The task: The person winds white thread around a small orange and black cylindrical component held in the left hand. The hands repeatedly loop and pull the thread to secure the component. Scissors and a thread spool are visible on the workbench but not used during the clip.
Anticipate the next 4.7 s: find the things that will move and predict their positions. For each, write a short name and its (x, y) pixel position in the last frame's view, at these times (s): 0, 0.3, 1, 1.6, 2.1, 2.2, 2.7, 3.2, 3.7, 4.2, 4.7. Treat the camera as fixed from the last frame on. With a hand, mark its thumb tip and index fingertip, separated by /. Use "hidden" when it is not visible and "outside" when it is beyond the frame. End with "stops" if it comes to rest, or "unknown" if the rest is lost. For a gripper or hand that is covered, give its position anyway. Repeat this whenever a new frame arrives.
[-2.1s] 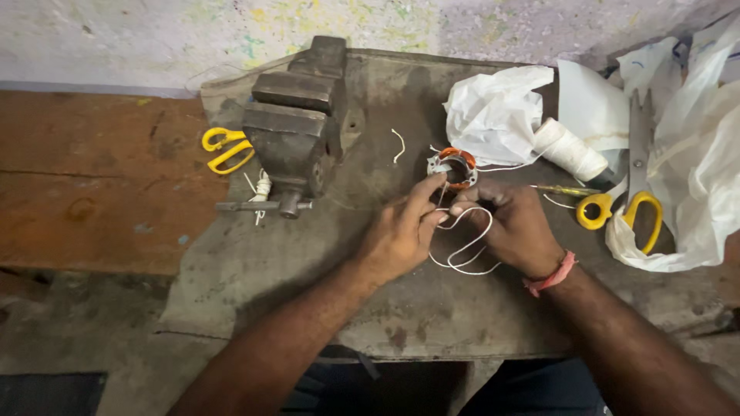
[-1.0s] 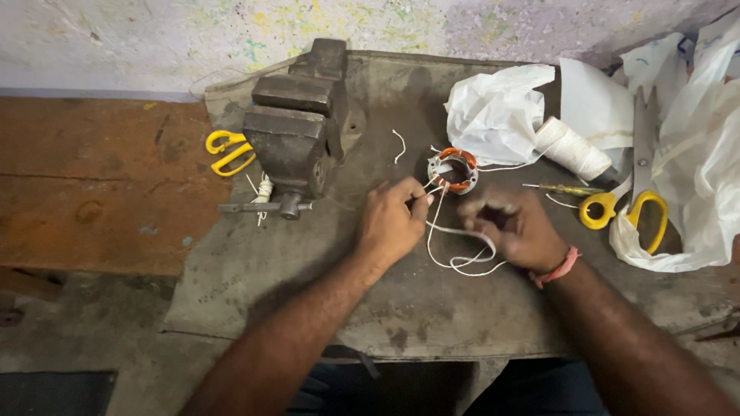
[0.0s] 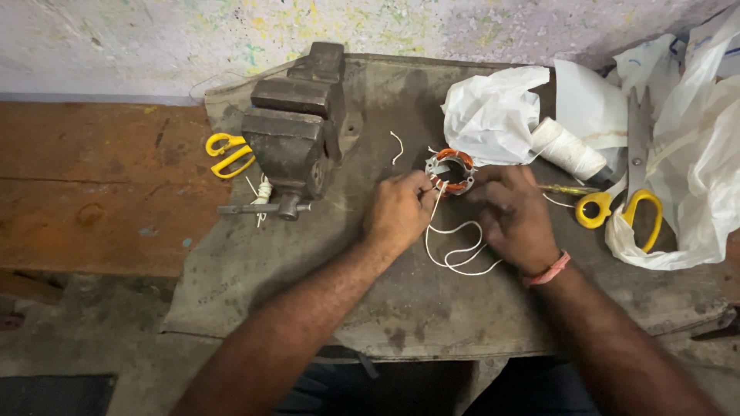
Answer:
long piece of white thread: (457, 243) (464, 238) (463, 234) (471, 234) (514, 188) (483, 185) (458, 207) (465, 202) (457, 204) (504, 184) (469, 198)
left hand: (434, 188)/(427, 189) (441, 191)/(428, 185) (443, 198)/(431, 180) (459, 205)/(428, 179) (449, 215)/(415, 177) (456, 217)/(420, 174) (421, 186)/(434, 165) (437, 187)/(441, 181) (429, 185)/(439, 180) (446, 187)/(448, 178) (445, 188)/(444, 180)
right hand: (487, 211)/(473, 197) (467, 182)/(456, 158) (452, 184)/(447, 178) (485, 147)/(490, 149) (572, 125)/(571, 109) (499, 174)/(495, 164) (458, 174)/(457, 164) (464, 169)/(462, 176) (454, 191)/(455, 188) (449, 231)/(441, 212) (499, 199)/(503, 190)

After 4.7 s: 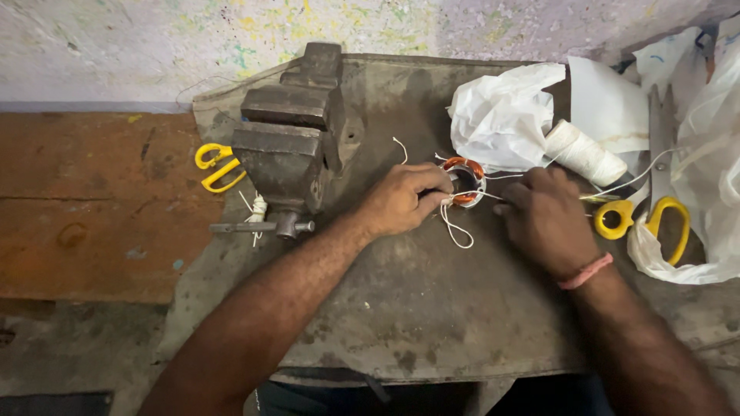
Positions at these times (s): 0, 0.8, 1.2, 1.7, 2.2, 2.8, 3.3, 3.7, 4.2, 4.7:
long piece of white thread: (472, 208) (512, 199) (503, 211) (494, 191) (566, 181) (519, 208) (520, 211) (524, 213) (494, 228) (534, 204)
left hand: (446, 198)/(445, 190) (447, 204)/(446, 190) (453, 207)/(447, 194) (449, 210)/(457, 192) (441, 202)/(444, 197) (445, 204)/(448, 199) (447, 205)/(450, 197) (431, 215)/(460, 204) (440, 249)/(448, 240) (441, 272)/(446, 260)
right hand: (503, 209)/(508, 198) (562, 206)/(566, 184) (525, 215)/(507, 200) (519, 155)/(508, 176) (502, 161)/(499, 181) (434, 255)/(446, 251) (434, 266)/(447, 260) (432, 278)/(440, 271) (576, 196)/(575, 183) outside

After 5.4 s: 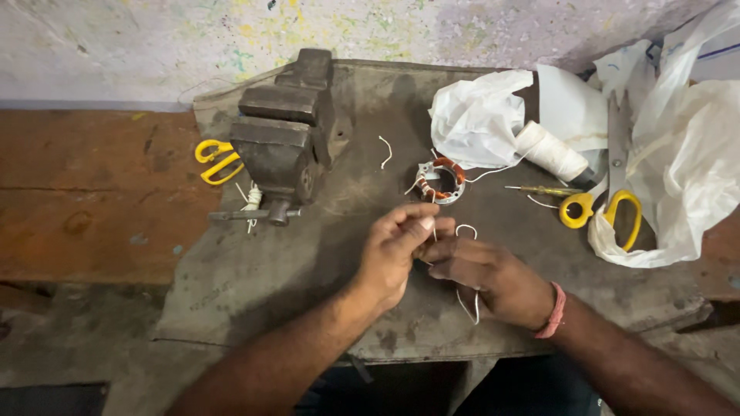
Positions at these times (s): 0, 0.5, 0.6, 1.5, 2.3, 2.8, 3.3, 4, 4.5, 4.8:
long piece of white thread: (462, 237) (432, 264) (443, 261) stops
left hand: (425, 222)/(433, 211) (413, 200)/(415, 166) (423, 210)/(417, 162) (414, 209)/(403, 146) (433, 204)/(429, 205) (423, 213)/(416, 215) (427, 209)/(420, 210) (431, 202)/(426, 203) (433, 203)/(426, 201) (448, 212)/(426, 194)
right hand: (457, 288)/(432, 270) (468, 275)/(432, 253) (471, 233)/(457, 210) (432, 204)/(424, 191) (447, 200)/(445, 194) (460, 178)/(460, 168) (457, 185)/(459, 177) (450, 190)/(433, 180) (446, 191)/(435, 184) (473, 155)/(467, 145)

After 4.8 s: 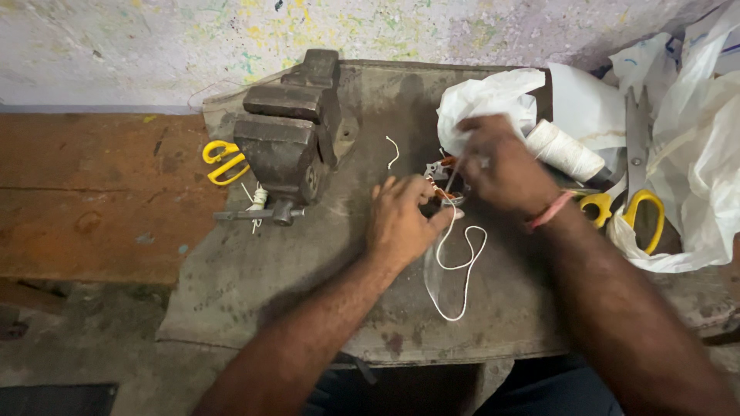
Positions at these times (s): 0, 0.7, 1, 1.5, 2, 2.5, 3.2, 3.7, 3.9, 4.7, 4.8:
long piece of white thread: (451, 263) (458, 225) (455, 223) (434, 200) (444, 205) (459, 208) (494, 188) (451, 215) (447, 214) (456, 192) (455, 185)
left hand: (454, 214)/(432, 194) (443, 210)/(448, 199) (425, 214)/(432, 209) (439, 210)/(426, 213) (426, 189)/(442, 167) (434, 193)/(441, 186) (434, 193)/(443, 185) (439, 197)/(442, 186) (441, 197)/(444, 188) (436, 200)/(444, 190) (440, 204)/(445, 191)
right hand: (480, 155)/(474, 145) (469, 199)/(451, 185) (467, 190)/(460, 184) (463, 198)/(446, 177) (463, 197)/(451, 188) (458, 191)/(458, 192) (453, 241)/(449, 226) (486, 201)/(489, 189) (493, 183)/(489, 180) (481, 202)/(469, 185) (479, 192)/(465, 172)

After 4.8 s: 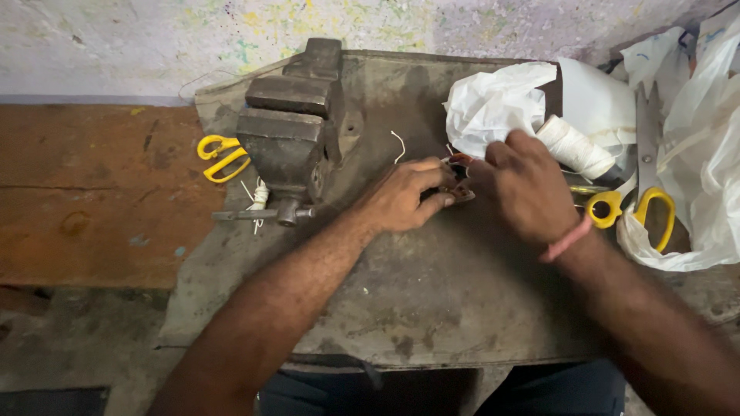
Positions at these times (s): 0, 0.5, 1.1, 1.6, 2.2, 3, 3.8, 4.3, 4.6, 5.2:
long piece of white thread: (461, 183) (479, 171) (484, 170) (477, 197) (517, 199) (514, 203) (517, 202) (513, 201) (483, 217) (539, 201)
left hand: (446, 202)/(451, 188) (451, 196)/(449, 190) (453, 193)/(443, 189) (442, 194)/(456, 185) (447, 194)/(449, 190) (464, 201)/(469, 190) (448, 202)/(468, 188) (438, 234)/(459, 209) (438, 226)/(448, 217) (426, 251)/(444, 239)
right hand: (486, 190)/(473, 169) (469, 185)/(484, 172) (466, 176)/(489, 170) (471, 207)/(475, 199) (459, 244)/(460, 227) (452, 248)/(455, 219) (454, 248)/(455, 217) (460, 245)/(452, 231) (514, 217)/(517, 206) outside

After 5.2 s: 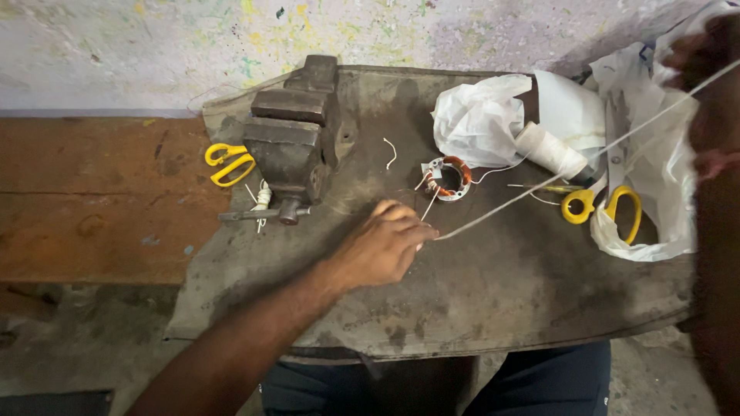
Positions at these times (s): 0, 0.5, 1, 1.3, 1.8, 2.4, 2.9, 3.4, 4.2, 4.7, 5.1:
long piece of white thread: (520, 196) (471, 289) (464, 244) (489, 243) (480, 246) (451, 264) (456, 265) (456, 249) stops
left hand: (419, 246)/(435, 235) (402, 213)/(437, 210) (403, 214)/(407, 202) (427, 219)/(463, 234) (429, 217)/(435, 204) (425, 210)/(417, 169) (427, 211)/(420, 161) (421, 197)/(420, 197) (429, 204)/(422, 206) (435, 205)/(430, 205) (435, 210)/(433, 206)
right hand: (686, 32)/(692, 21) (447, 245)/(430, 237) (476, 218)/(479, 204) (489, 188)/(469, 188) (435, 286)/(419, 259) (466, 279)/(438, 258) (443, 206)/(429, 195) (455, 187)/(453, 182) (468, 184)/(456, 170) stops

